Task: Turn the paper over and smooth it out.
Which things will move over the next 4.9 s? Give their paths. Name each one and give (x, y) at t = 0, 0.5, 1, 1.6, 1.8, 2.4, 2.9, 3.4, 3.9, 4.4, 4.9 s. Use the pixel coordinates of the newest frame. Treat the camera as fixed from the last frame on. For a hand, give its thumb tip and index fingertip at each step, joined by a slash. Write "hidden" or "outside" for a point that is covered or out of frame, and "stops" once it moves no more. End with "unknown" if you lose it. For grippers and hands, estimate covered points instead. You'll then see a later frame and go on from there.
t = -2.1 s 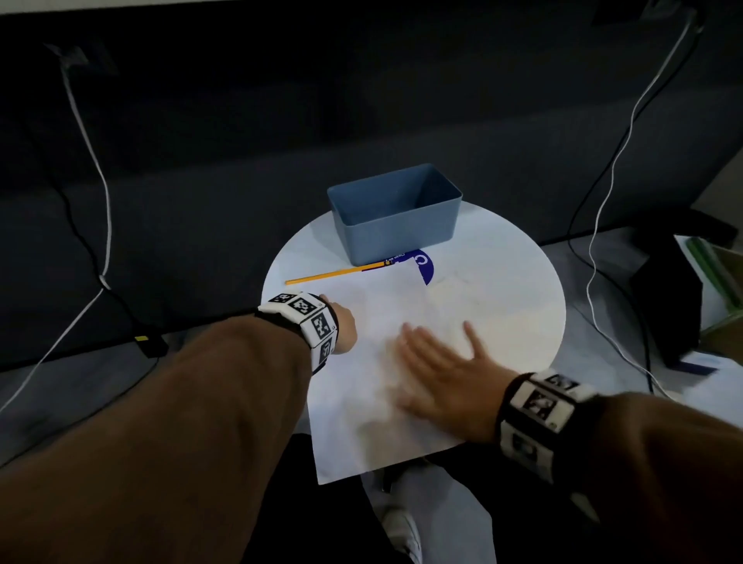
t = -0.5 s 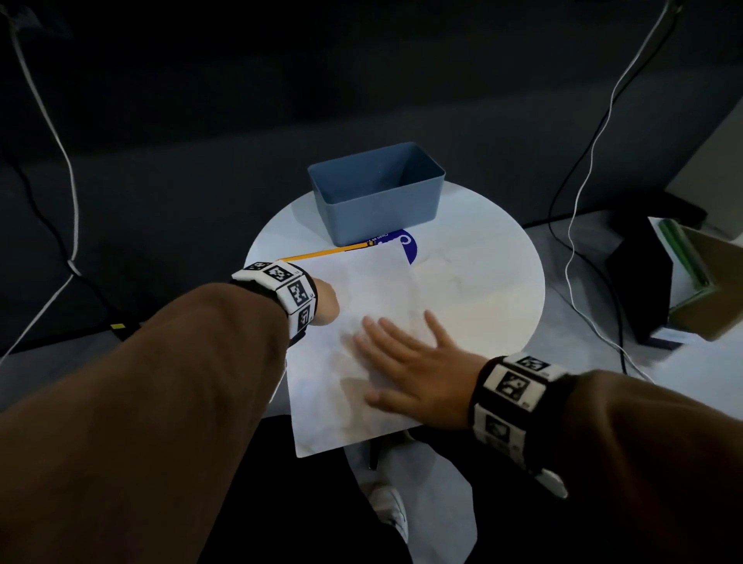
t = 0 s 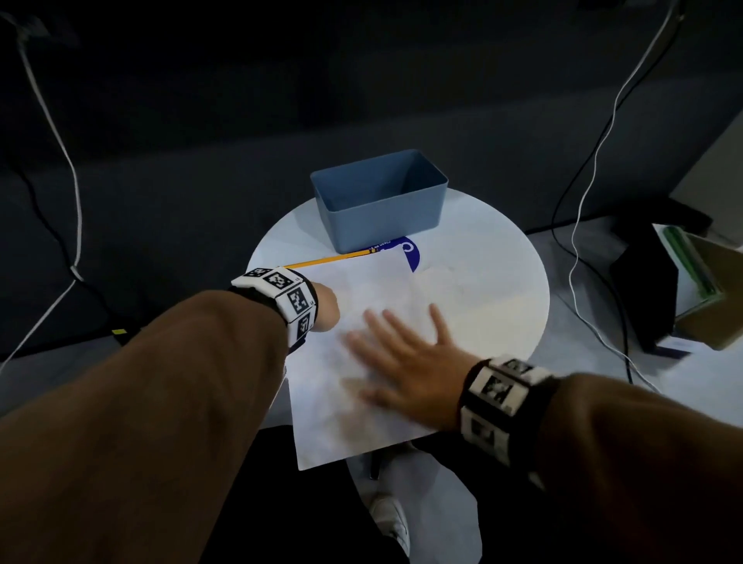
left hand: (313, 307)/(309, 310) (309, 303)/(308, 305) (307, 299)/(308, 294) (301, 306)/(309, 292) (296, 304)/(310, 291) (290, 308)/(309, 293) (292, 312)/(309, 292) (290, 320)/(312, 287) (265, 281)/(274, 283) (278, 300)/(293, 292) (277, 307)/(282, 311)
right hand: (369, 384)/(353, 335) (367, 369)/(363, 321) (371, 350)/(383, 301) (327, 345)/(341, 295) (360, 326)/(372, 282) (392, 286)/(420, 254) (395, 287)/(421, 251) (380, 304)/(393, 261) (350, 322)/(357, 274) (300, 326)/(301, 280) (279, 357)/(298, 302)

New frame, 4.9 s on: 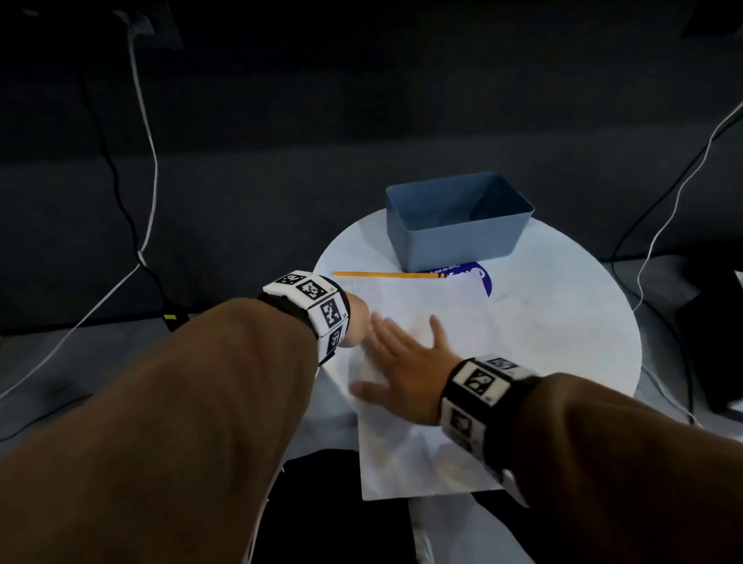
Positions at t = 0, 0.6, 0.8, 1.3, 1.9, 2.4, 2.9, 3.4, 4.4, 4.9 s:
left hand: (342, 324)/(344, 327) (347, 317)/(348, 316) (346, 324)/(345, 317) (340, 322)/(343, 321) (331, 318)/(347, 314) (338, 317)/(347, 311) (344, 316)/(347, 314) (341, 320)/(340, 318) (348, 327)/(344, 317) (318, 324)/(310, 319)
right hand: (348, 382)/(366, 322) (369, 380)/(390, 328) (459, 328)/(487, 291) (456, 312)/(482, 280) (475, 315)/(500, 286) (456, 315)/(480, 285) (389, 383)/(401, 332) (419, 364)/(426, 322) (513, 377)/(520, 328) (473, 424)/(458, 360)

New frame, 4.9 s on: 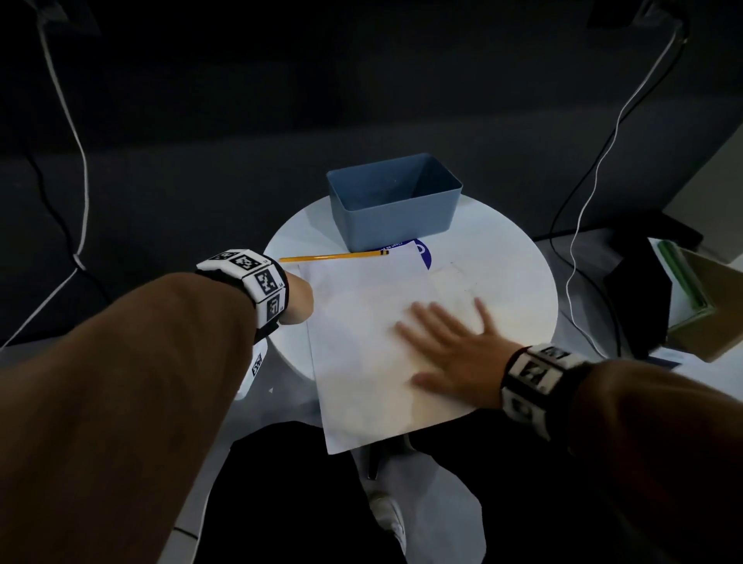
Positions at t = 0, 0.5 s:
left hand: (270, 309)/(263, 305) (295, 306)/(294, 301)

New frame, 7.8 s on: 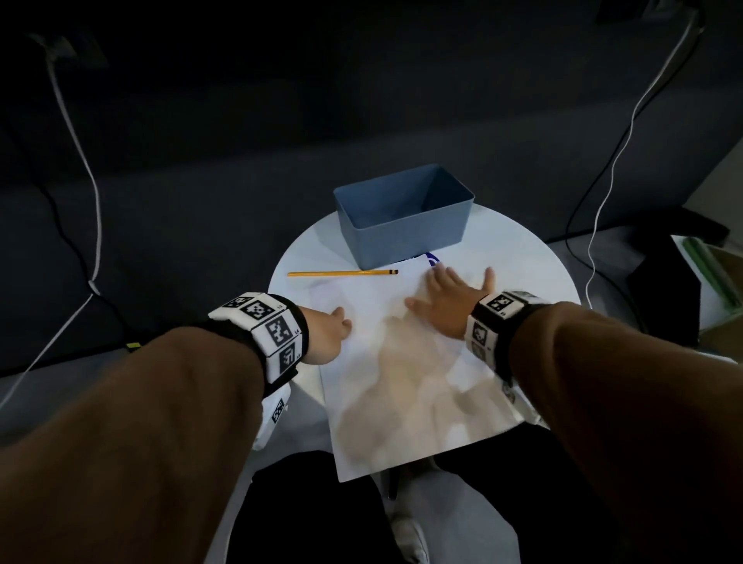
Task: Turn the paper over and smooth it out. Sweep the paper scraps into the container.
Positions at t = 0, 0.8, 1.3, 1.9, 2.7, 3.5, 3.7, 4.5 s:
left hand: (323, 338)/(337, 319) (304, 324)/(322, 311) (300, 321)/(308, 309) (302, 319)/(313, 308) (304, 319)/(309, 302) (359, 361)/(317, 307) (354, 376)/(317, 302) (400, 246)/(401, 235)
right hand: (407, 300)/(427, 272) (334, 355)/(329, 293) (425, 307)/(447, 271) (426, 358)/(436, 310) (393, 380)/(396, 334) (402, 432)/(384, 388) (464, 395)/(446, 353) (466, 318)/(468, 322)

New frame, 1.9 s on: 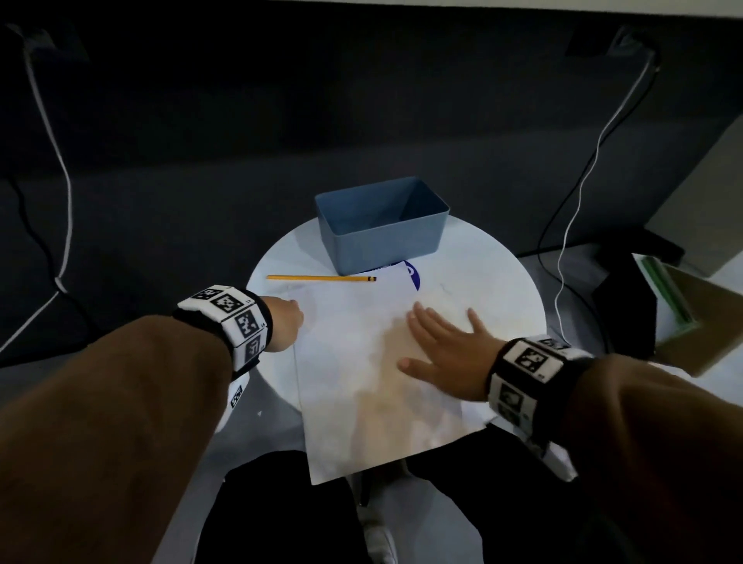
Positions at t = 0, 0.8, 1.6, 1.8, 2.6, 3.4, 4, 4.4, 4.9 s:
blue plastic container: (381, 224) (381, 224) (381, 224) (381, 224) (386, 222) (399, 207) (500, 189) (571, 221) (580, 258)
left hand: (279, 321)/(291, 311) (281, 321)/(287, 305) (334, 364)/(295, 310) (329, 378)/(295, 305) (378, 253)/(379, 242) (398, 226)/(393, 225) (510, 219)/(489, 220) (596, 261)/(574, 264) (638, 297)/(633, 300)
right hand: (399, 361)/(410, 316) (366, 382)/(371, 338) (373, 433)/(357, 390) (434, 397)/(419, 357) (438, 323)/(439, 327) (500, 291)/(501, 282) (528, 262)/(564, 234) (546, 294)/(615, 253) (620, 305)/(658, 276)

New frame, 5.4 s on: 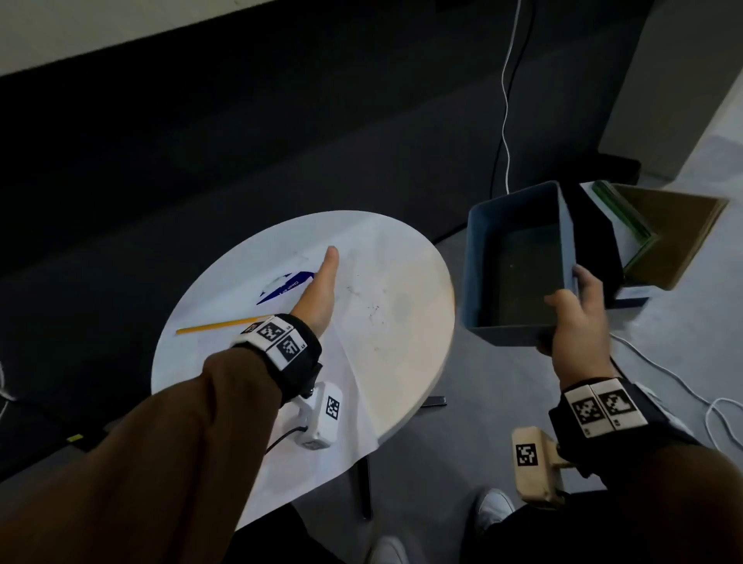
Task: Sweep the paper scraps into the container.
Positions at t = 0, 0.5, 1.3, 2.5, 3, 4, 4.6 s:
white paper sheet: (296, 390) (292, 391) (291, 402) (273, 341) stops
blue plastic container: (520, 265) (508, 274) (507, 286) (504, 332) (486, 328) (477, 339) (476, 343)
left hand: (333, 243)/(332, 258) (361, 298)/(335, 283) (337, 334)/(303, 306) (372, 280)/(365, 262) (385, 300)/(366, 286) (467, 312)/(456, 288) (475, 303)/(461, 281)
right hand: (548, 289)/(571, 257) (542, 293)/(554, 269) (543, 306)/(555, 282) (540, 339)/(538, 323) (521, 334)/(519, 325) (507, 339)/(502, 337) (504, 344)/(500, 343)

